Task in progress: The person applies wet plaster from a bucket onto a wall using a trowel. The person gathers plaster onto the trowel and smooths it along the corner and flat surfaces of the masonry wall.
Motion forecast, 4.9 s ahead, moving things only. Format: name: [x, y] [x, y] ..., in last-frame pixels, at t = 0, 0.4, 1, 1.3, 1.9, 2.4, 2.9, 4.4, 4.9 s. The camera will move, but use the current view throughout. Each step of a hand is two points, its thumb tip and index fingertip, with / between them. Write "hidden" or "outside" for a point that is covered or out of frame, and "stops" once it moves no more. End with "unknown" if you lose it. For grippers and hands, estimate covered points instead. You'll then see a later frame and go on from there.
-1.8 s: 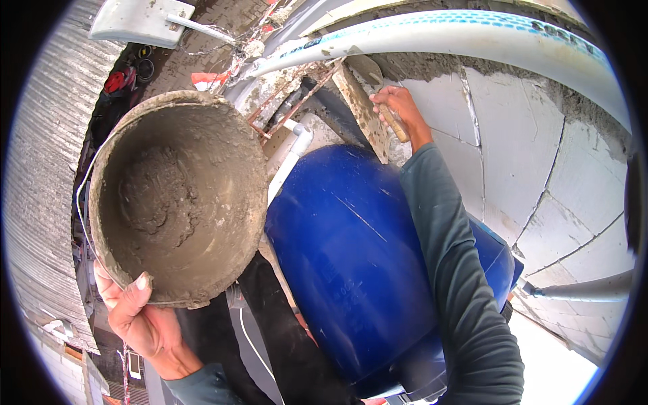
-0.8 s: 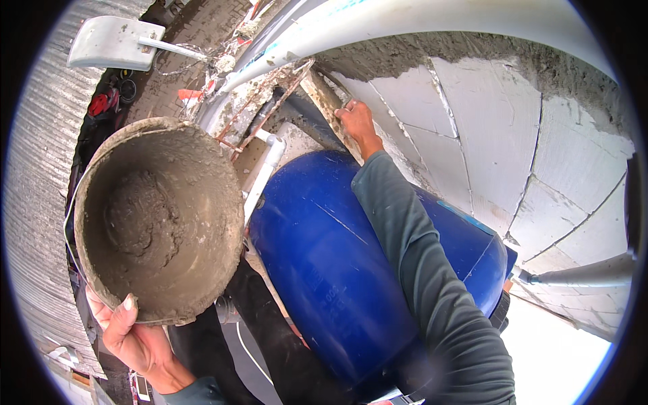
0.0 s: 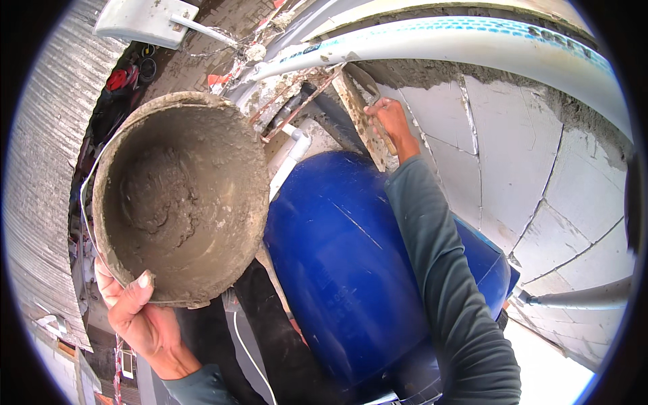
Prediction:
white plaster bucket: [180, 198] [183, 200] [184, 199] [187, 198] [187, 199] [192, 199] stops
wooden-handled trowel: [371, 93] [379, 82] [374, 95] [366, 95] [365, 93] [374, 93] [370, 93] [364, 99] [367, 106]
short plaster-stained wooden plank: [362, 117] [360, 117] [359, 124] [354, 120] [350, 117] [355, 120] [355, 120] [355, 121] [344, 111]
left hand: [145, 282]/[112, 241] [150, 285]/[116, 237] [154, 281]/[120, 241] [156, 279]/[122, 240] [157, 282]/[126, 251] [161, 278]/[125, 235] [166, 280]/[128, 233] [157, 279]/[124, 235] [156, 278]/[125, 238]
right hand: [366, 109]/[374, 113] [378, 99]/[387, 101] [373, 116]/[383, 115] [357, 111]/[367, 113] [356, 106]/[364, 109] [366, 108]/[372, 112] [363, 110]/[370, 113] [363, 119]/[373, 122] [361, 126]/[371, 116]

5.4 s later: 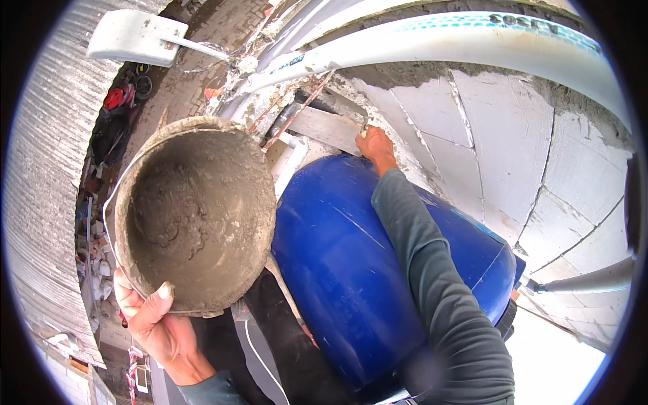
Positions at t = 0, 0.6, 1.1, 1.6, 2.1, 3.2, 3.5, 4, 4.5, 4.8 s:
wooden-handled trowel: [356, 114] [348, 116] [374, 116] [389, 118] [384, 117] [368, 104] [375, 100] [384, 120] [349, 144] [354, 140]
short plaster-stained wooden plank: [326, 130] [325, 129] [341, 120] [358, 106] [357, 116] [349, 106] [352, 118] [352, 122] [360, 117] [363, 116]
left hand: [165, 293]/[130, 254] [169, 298]/[134, 259] [172, 288]/[140, 255] [179, 287]/[147, 243] [182, 288]/[150, 247] [179, 290]/[151, 268] [181, 281]/[146, 233] [175, 271]/[145, 241] [163, 269]/[132, 222] [166, 273]/[134, 221]
right hand: [359, 137]/[366, 132] [352, 135]/[360, 126] [378, 133]/[387, 128] [387, 137]/[401, 128] [380, 134]/[397, 125] [367, 115]/[376, 116] [373, 109]/[381, 113] [378, 135]/[382, 145] [356, 167]/[360, 166] [363, 164]/[367, 157]

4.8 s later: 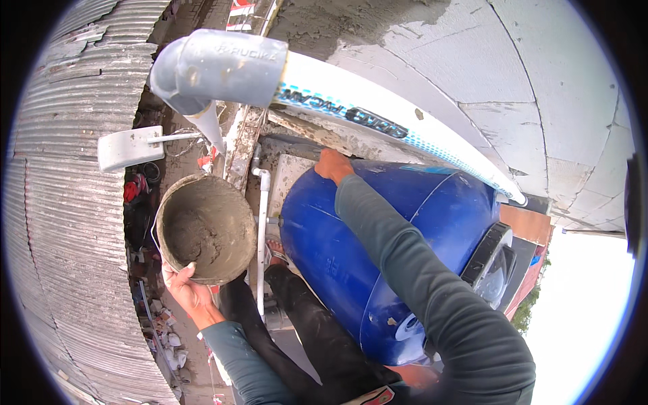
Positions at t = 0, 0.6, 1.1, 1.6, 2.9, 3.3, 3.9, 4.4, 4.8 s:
white plaster bucket: [207, 229] [209, 228] [210, 270] outside [608, 286] [601, 287] [597, 324] hidden hidden
wooden-handled trowel: [307, 151] [309, 154] [318, 198] [465, 280] [509, 276] [543, 278] [550, 291] [498, 374] [486, 383]
short plaster-stained wooden plank: [304, 131] [306, 139] [342, 155] stops
left hand: [194, 269]/[171, 246] [194, 269]/[173, 246] [193, 324]/[150, 278] unknown
right hand: [320, 165]/[325, 158] [323, 169]/[325, 164] [319, 229]/[330, 230] [461, 325]/[446, 313] [486, 326]/[473, 308] [504, 343]/[494, 329] [532, 333]/[515, 330] [492, 391]/[476, 387] [497, 375]/[477, 381]

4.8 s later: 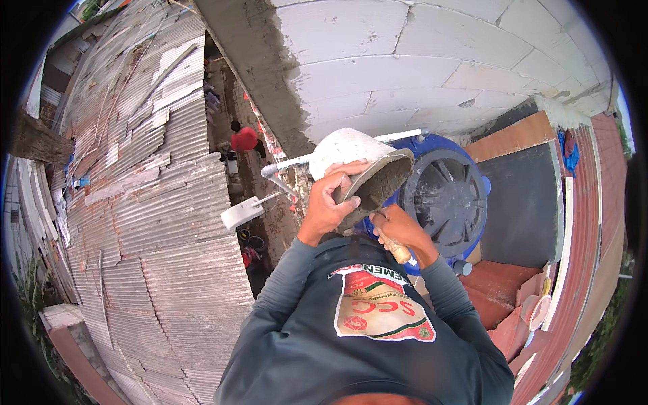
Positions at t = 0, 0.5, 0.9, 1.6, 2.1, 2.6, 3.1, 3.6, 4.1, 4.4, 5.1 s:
white plaster bucket: [359, 174] [355, 173] [337, 189] [280, 205] [294, 210] [329, 218] [351, 255] [409, 258] [402, 266] [390, 281] [383, 286]
wooden-handled trowel: [383, 229] [361, 204] [421, 209] [486, 234] [485, 230] [486, 227] [496, 213] [500, 243] [483, 239] [482, 233] [479, 234]
left hand: [357, 201]/[340, 195] [318, 178]/[311, 165] [298, 186]/[298, 164] [239, 206]/[235, 182] [254, 213]/[251, 193] [289, 222]/[283, 199] [331, 288]/[314, 268] [397, 297]/[391, 277] [399, 323]/[392, 303] [390, 336]/[382, 319] [378, 330]/[362, 315]
right hand: [370, 217]/[375, 228] [370, 230]/[376, 223] [398, 240]/[409, 239] [463, 234]/[472, 241] [462, 236]/[472, 242] [462, 236]/[473, 241] [478, 226]/[481, 224] [487, 251]/[488, 252] [468, 252]/[471, 250] [466, 241]/[468, 242] [465, 243]/[463, 240]

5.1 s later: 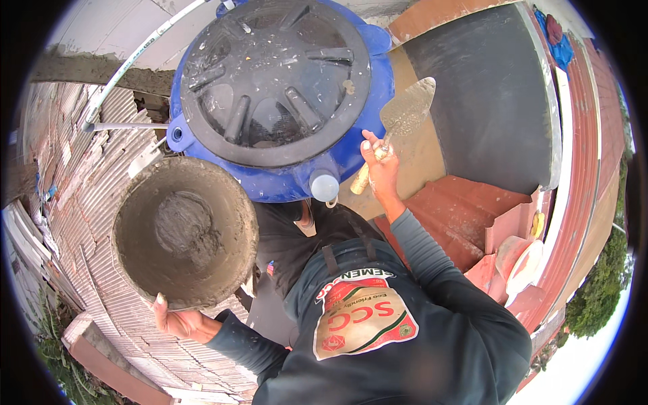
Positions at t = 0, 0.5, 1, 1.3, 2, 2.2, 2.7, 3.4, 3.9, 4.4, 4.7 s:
white plaster bucket: [185, 233] [171, 195] [172, 127] [177, 106] [203, 125] [209, 140] [195, 186] [175, 188] [198, 176] [466, 207] [575, 53]
wooden-handled trowel: [399, 126] [412, 137] [467, 291] [430, 345] [429, 338] [429, 340] [529, 285] [528, 258] [530, 253] [539, 267] [594, 181]
left hand: [160, 302]/[144, 279] [126, 287]/[111, 255] [81, 220]/[78, 169] [62, 192]/[69, 141] [78, 199]/[72, 148] [86, 222]/[72, 159] [114, 279]/[88, 225] [120, 303]/[109, 271] [132, 302]/[116, 266] outside unknown
right hand: [364, 142]/[367, 136] [378, 154]/[381, 161] [439, 286]/[439, 285] [415, 336]/[413, 339] [410, 330]/[409, 331] [410, 333]/[409, 333] [504, 290]/[506, 292] [515, 259]/[517, 264] [515, 257]/[516, 262] [525, 262]/[527, 264] [576, 191]/[575, 197]

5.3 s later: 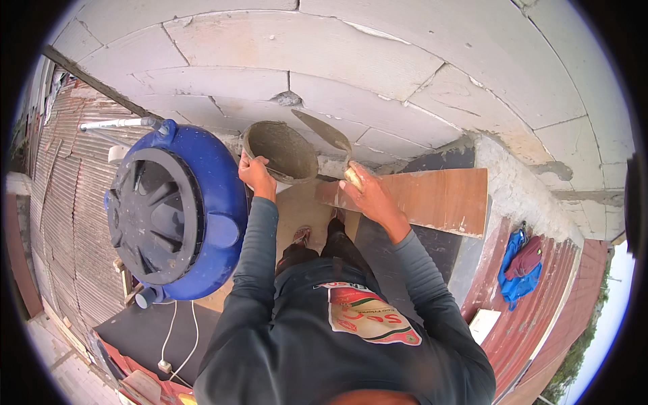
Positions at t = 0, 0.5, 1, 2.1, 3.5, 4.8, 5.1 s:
white plaster bucket: [280, 152] [274, 138] [268, 137] stops
wooden-handled trowel: [335, 142] [290, 86] [288, 89] [283, 89] [294, 112] [281, 102] [285, 101]
left hand: [262, 160]/[252, 145] [260, 142]/[241, 132] [264, 138]/[258, 135] [263, 141]/[249, 131] [270, 138]/[263, 135] [264, 144]/[256, 135] [266, 145]/[261, 139]
right hand: [344, 184]/[355, 166] [312, 122]/[321, 114] [302, 128]/[311, 122] [296, 126]/[307, 123] [312, 132]/[324, 128] [289, 133]/[300, 125] [297, 135]/[307, 130]

